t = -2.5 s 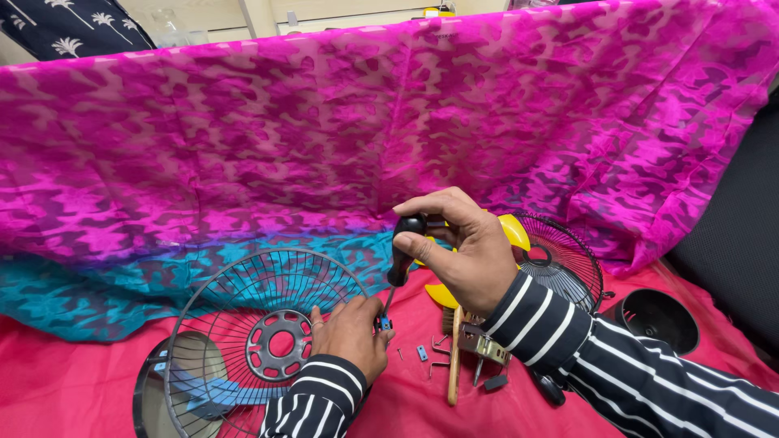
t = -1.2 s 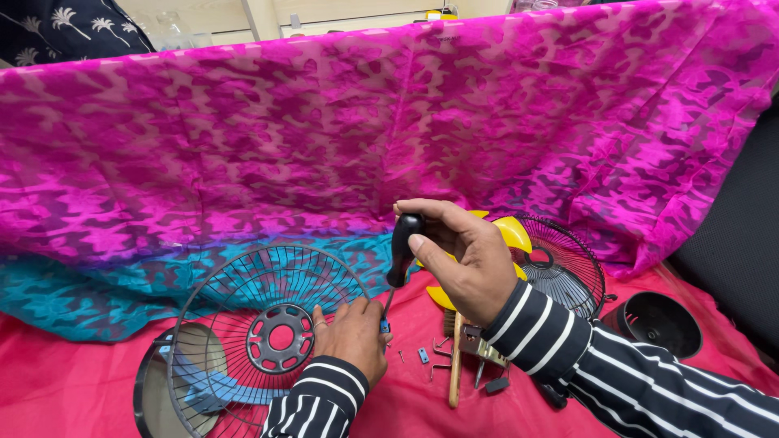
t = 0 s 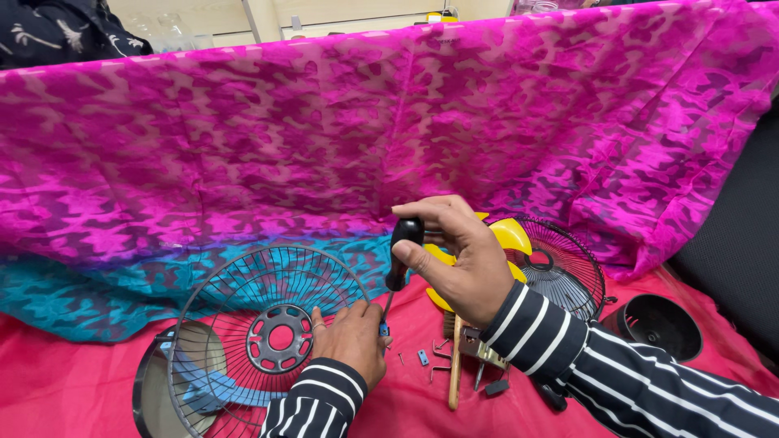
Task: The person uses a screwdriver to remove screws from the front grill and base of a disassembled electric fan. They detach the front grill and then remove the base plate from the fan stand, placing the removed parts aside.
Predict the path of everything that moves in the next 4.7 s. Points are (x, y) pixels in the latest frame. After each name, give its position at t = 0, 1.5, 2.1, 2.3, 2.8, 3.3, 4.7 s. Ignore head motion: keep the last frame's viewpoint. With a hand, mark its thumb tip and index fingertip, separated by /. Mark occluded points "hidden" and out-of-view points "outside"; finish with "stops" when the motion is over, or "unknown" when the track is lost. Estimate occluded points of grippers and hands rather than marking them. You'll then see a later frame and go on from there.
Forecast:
black-handled screwdriver: (397, 274) (399, 272) (400, 273) (396, 273) (396, 274) (399, 274) (465, 373)
right hand: (401, 248)/(397, 211) (405, 248)/(405, 209) (413, 245)/(409, 209) (418, 245)/(410, 199) (407, 250)/(405, 209) (406, 237)/(406, 206) (372, 320)/(381, 312)

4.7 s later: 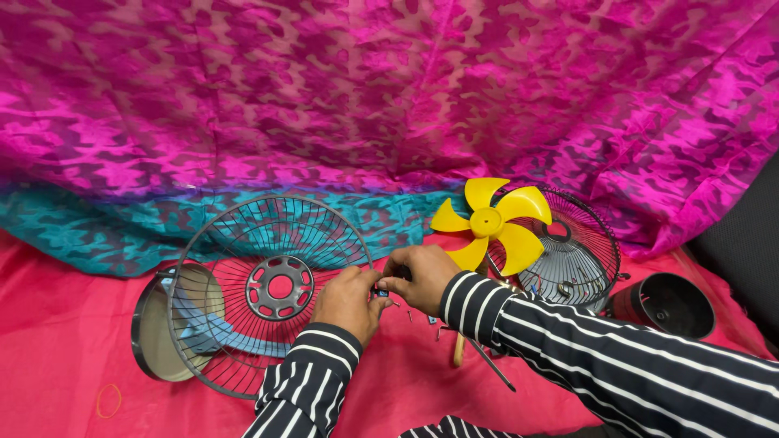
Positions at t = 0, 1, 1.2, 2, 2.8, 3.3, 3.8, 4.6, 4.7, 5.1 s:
black-handled screwdriver: (472, 342) (477, 357) (471, 354) (404, 278) (405, 276) (401, 279) (505, 346) (430, 244) (432, 250) (427, 233)
black wire fan grill: (279, 288) (274, 294) (273, 295) (272, 294) (272, 295) (272, 294) (271, 291) (282, 289) (281, 288) (255, 299)
fan stand with round base and curved blue arm: (197, 331) (197, 331) (197, 331) (197, 331) (197, 331) (197, 331) (197, 331) (185, 319) (184, 318) (181, 353)
small blue plastic clip: (381, 292) (377, 293) (377, 290) (377, 289) (376, 293) (376, 291) (376, 287) (369, 317) (369, 314) (355, 277)
left hand: (388, 303)/(379, 277) (385, 304)/(376, 276) (381, 302)/(374, 275) (384, 302)/(373, 273) (383, 305)/(374, 279) (384, 305)/(373, 280) (383, 303)/(370, 278) (372, 328)/(373, 308) (370, 325)/(372, 307) (364, 287)/(350, 266)
right hand: (381, 282)/(390, 275) (378, 285)/(380, 277) (380, 290)/(383, 272) (384, 284)/(383, 275) (382, 284)/(389, 275) (380, 284)/(388, 278) (419, 274)/(422, 266) (438, 211)/(450, 189) (439, 217)/(452, 201) (458, 195)/(470, 181)

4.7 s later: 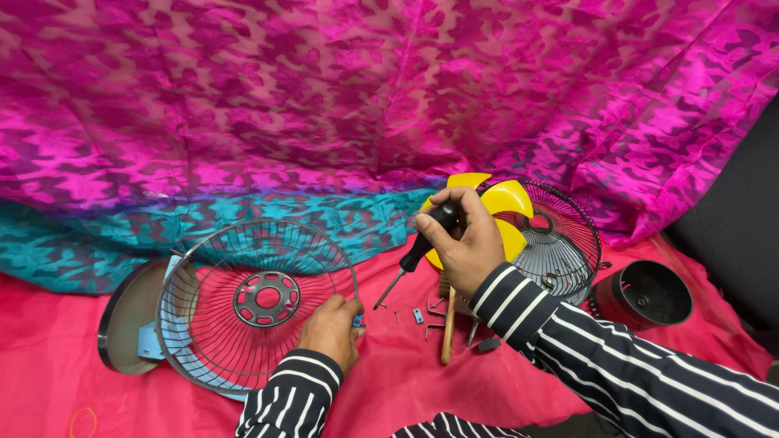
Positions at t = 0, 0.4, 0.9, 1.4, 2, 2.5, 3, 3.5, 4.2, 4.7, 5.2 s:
black-handled screwdriver: (415, 254) (408, 238) (405, 231) (410, 252) (403, 291) (428, 380) (374, 348) (392, 334) (393, 312) (406, 302) (413, 314)
black wire fan grill: (265, 299) (238, 312) (238, 345) (240, 343) (239, 339) (236, 324) (213, 285) (294, 243) (335, 215) (360, 203) (358, 230)
fan stand with round base and curved blue arm: (161, 338) (158, 374) (147, 416) (151, 413) (150, 408) (143, 400) (123, 401) (132, 391) (181, 377) (199, 329) (201, 321)
small blue plastic clip: (357, 320) (340, 284) (337, 280) (337, 278) (336, 275) (312, 287) (265, 262) (219, 297) hidden hidden hidden
left hand: (358, 332)/(360, 313) (350, 294)/(334, 274) (345, 286)/(329, 266) (347, 285)/(331, 268) (346, 283)/(330, 266) (326, 296)/(309, 280) (279, 269)/(264, 249) (236, 299)/(214, 283) (149, 339)/(130, 348) (186, 294)/(173, 300) (202, 295)/(187, 290)
right hand: (421, 221)/(433, 203) (437, 199)/(449, 183) (431, 192)/(442, 177) (407, 202)/(412, 186) (373, 312)/(385, 301) (338, 312)/(335, 286) (335, 283)/(327, 260) (371, 261)/(374, 244) (393, 247)/(393, 246) (413, 239)/(415, 236) (405, 247)/(412, 246)

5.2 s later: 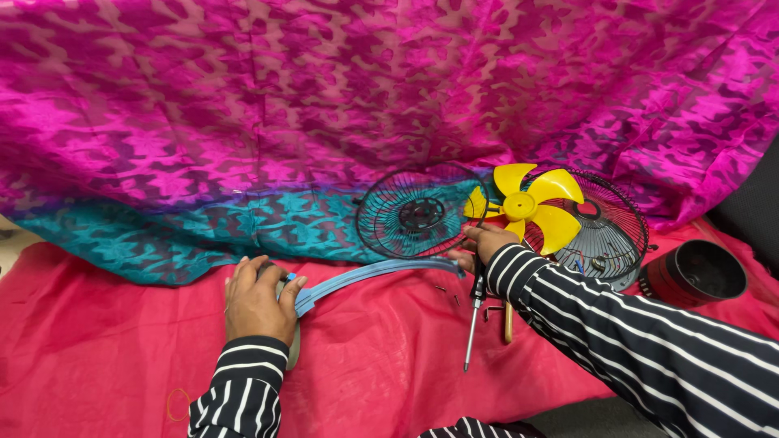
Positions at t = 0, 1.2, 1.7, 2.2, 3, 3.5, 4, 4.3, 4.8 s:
black-handled screwdriver: (478, 292) (441, 238) (454, 238) (468, 235) (460, 236) (466, 237) stops
fan stand with round base and curved blue arm: (302, 302) (308, 318) stops
left hand: (302, 277)/(284, 273) (363, 285)/(361, 274) (369, 284)/(367, 274) stops
right hand: (469, 229)/(471, 228) (470, 193)/(463, 199) (475, 201)/(471, 205) (489, 204)/(483, 206) (485, 207)/(481, 196) (487, 218)/(486, 208) (495, 236)/(482, 223) (498, 237)/(487, 223) (498, 235)/(482, 214)

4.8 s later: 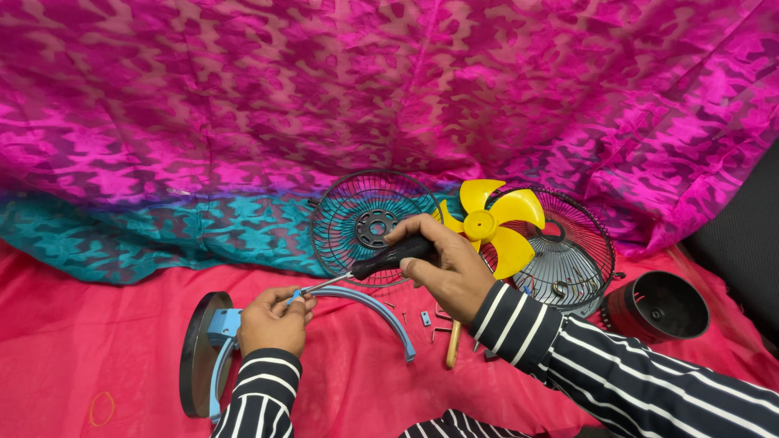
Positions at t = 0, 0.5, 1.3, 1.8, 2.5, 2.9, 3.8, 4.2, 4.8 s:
black-handled screwdriver: (369, 266) (370, 268) (372, 266) (377, 268) (382, 262) (381, 257) (388, 283) (390, 265) (387, 278)
right hand: (398, 262)/(387, 238) (402, 252)/(397, 236) (410, 250)/(403, 241) (399, 248)/(399, 230) (411, 240)/(408, 224) (417, 223)/(414, 232) (421, 237)/(416, 244) (423, 238)/(425, 251) (420, 253)/(422, 249)

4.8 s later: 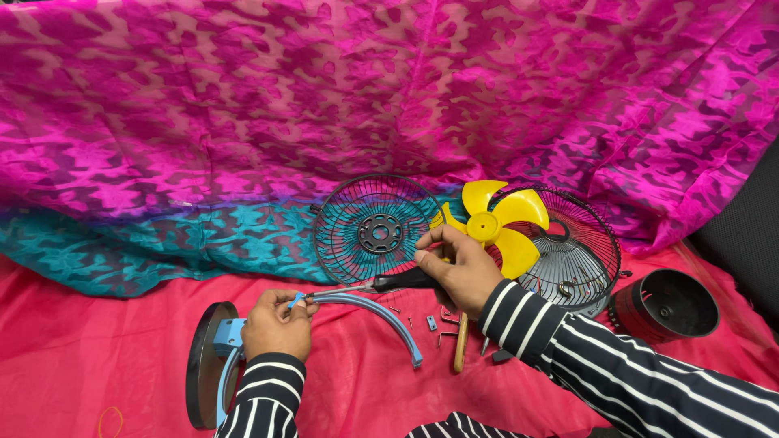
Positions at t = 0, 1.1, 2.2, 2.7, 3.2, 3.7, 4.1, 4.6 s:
black-handled screwdriver: (388, 282) (387, 271) (399, 265) (398, 278) (419, 246) (409, 247) (426, 255) (460, 274)
small blue plastic clip: (297, 299) (295, 299) (309, 291) (308, 284) (333, 269) (378, 268) (369, 276) hidden
small metal screw: hidden (307, 296) (320, 290) (318, 280) (343, 267) (385, 270) (403, 282) hidden
left hand: (300, 303)/(299, 300) (299, 300)/(297, 298) (313, 293)/(310, 292) (314, 284)/(312, 280) (333, 269)/(333, 265) (382, 269)/(382, 265) (375, 277)/(370, 272) (373, 300)/(368, 301)
right hand: (420, 256)/(422, 253) (421, 230)/(414, 235) (429, 231)/(424, 236) (433, 248)/(427, 247) (440, 251)/(422, 254) (393, 274)/(399, 275) (415, 279)/(426, 285) (453, 297)/(460, 301)

